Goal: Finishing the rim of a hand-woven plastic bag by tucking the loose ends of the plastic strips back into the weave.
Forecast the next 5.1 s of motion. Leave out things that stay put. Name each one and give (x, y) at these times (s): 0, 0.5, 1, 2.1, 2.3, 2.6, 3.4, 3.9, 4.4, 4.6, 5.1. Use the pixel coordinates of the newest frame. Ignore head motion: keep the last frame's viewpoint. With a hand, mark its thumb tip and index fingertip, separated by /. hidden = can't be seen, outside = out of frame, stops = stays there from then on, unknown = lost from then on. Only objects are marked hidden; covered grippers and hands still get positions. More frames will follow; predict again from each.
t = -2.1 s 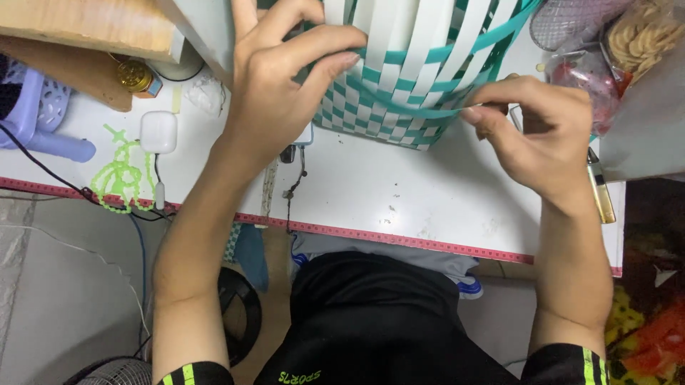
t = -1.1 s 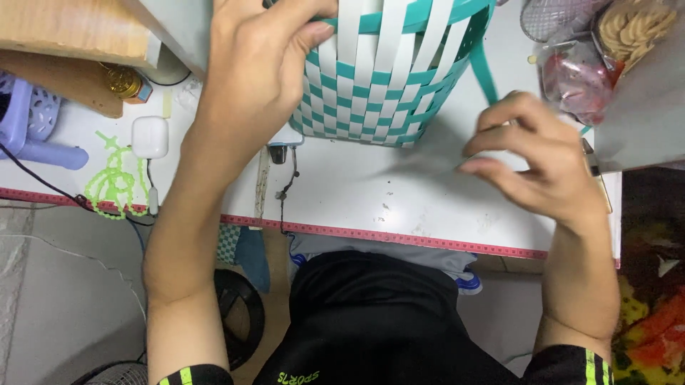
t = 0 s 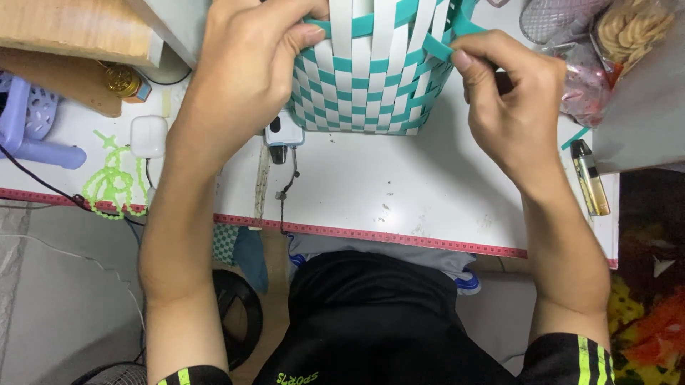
right hand: (458, 47)/(449, 60) (454, 36)/(439, 38) (444, 38)/(439, 42) (452, 12)/(445, 34) (458, 9)/(453, 39) (443, 19)/(451, 58) (513, 12)/(499, 22) outside outside (494, 6)/outside (493, 10)/outside

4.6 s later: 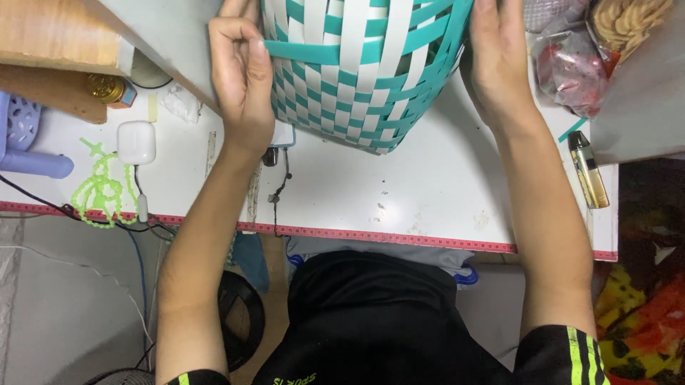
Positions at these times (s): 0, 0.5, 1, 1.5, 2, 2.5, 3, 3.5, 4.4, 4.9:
teal and white woven plastic bag: (366, 64) (361, 68) (367, 70) (374, 72) (388, 59) (385, 62) (397, 66) (405, 67) (414, 63) (434, 59)
left hand: (255, 40)/(264, 43) (252, 36)/(261, 40) (252, 38)/(260, 41) (253, 33)/(257, 36) (275, 1)/outside (328, 74)/(328, 73) (366, 38)/(390, 51) (322, 44)/outside (331, 18)/outside (430, 63)/(421, 56)
right hand: outside (482, 1)/outside (446, 38)/outside (429, 82)/(513, 7) (475, 35)/outside (374, 76)/(383, 48) (452, 66)/(462, 76) (471, 64)/(482, 77) (477, 60)/(481, 66) (570, 76)/(544, 66)

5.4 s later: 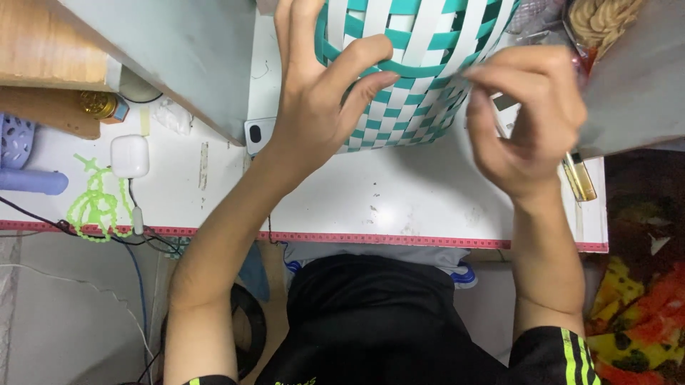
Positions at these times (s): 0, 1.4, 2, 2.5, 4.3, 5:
teal and white woven plastic bag: (412, 66) (403, 62) (402, 65) (394, 65) (390, 74) (388, 79)
left hand: (387, 54)/(382, 55) (386, 39)/(384, 48) (366, 39)/(384, 49) (381, 64)/(376, 50) outside (282, 30)/outside
right hand: (479, 76)/(473, 69) (433, 65)/(441, 85) (427, 43)/(431, 33) (437, 43)/(437, 46) (495, 105)/(497, 38) (415, 176)/(510, 48)

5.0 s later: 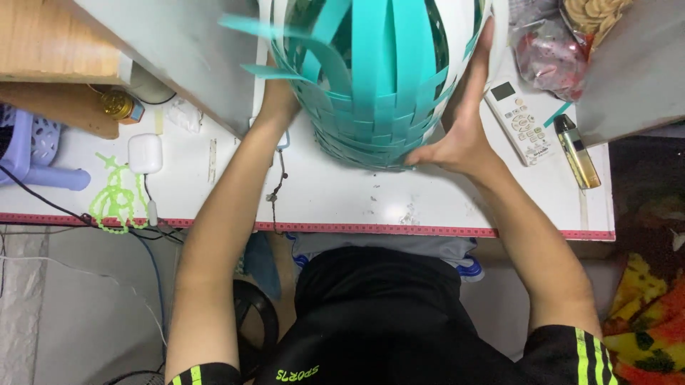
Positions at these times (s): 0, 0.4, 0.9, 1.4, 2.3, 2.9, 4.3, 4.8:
teal and white woven plastic bag: (380, 73) (363, 74) (392, 62) (408, 51) (415, 47) (401, 37) (402, 28) (409, 29)
left hand: (280, 31)/(280, 2) (270, 39)/outside (305, 65)/outside (309, 56)/(300, 11) (392, 103)/(296, 23) (385, 59)/(292, 3) (390, 43)/outside (399, 43)/outside
right hand: (407, 165)/(492, 36) (400, 146)/(473, 38) (477, 54)/(471, 58) (489, 28)/(486, 17) (529, 27)/(516, 27) (418, 70)/(507, 3) (446, 21)/outside (447, 16)/outside

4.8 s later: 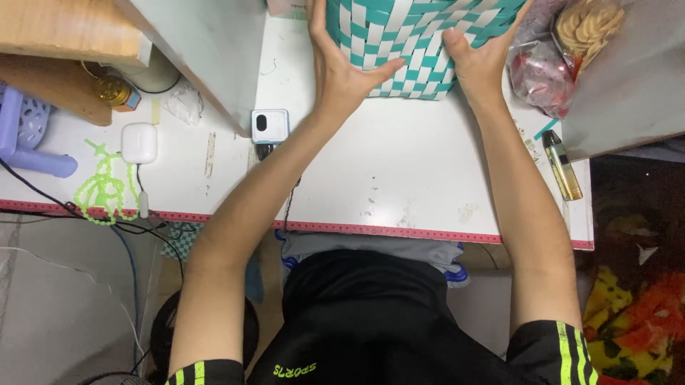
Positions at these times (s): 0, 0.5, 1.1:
left hand: (405, 54)/outside (398, 42)/outside (403, 43)/outside

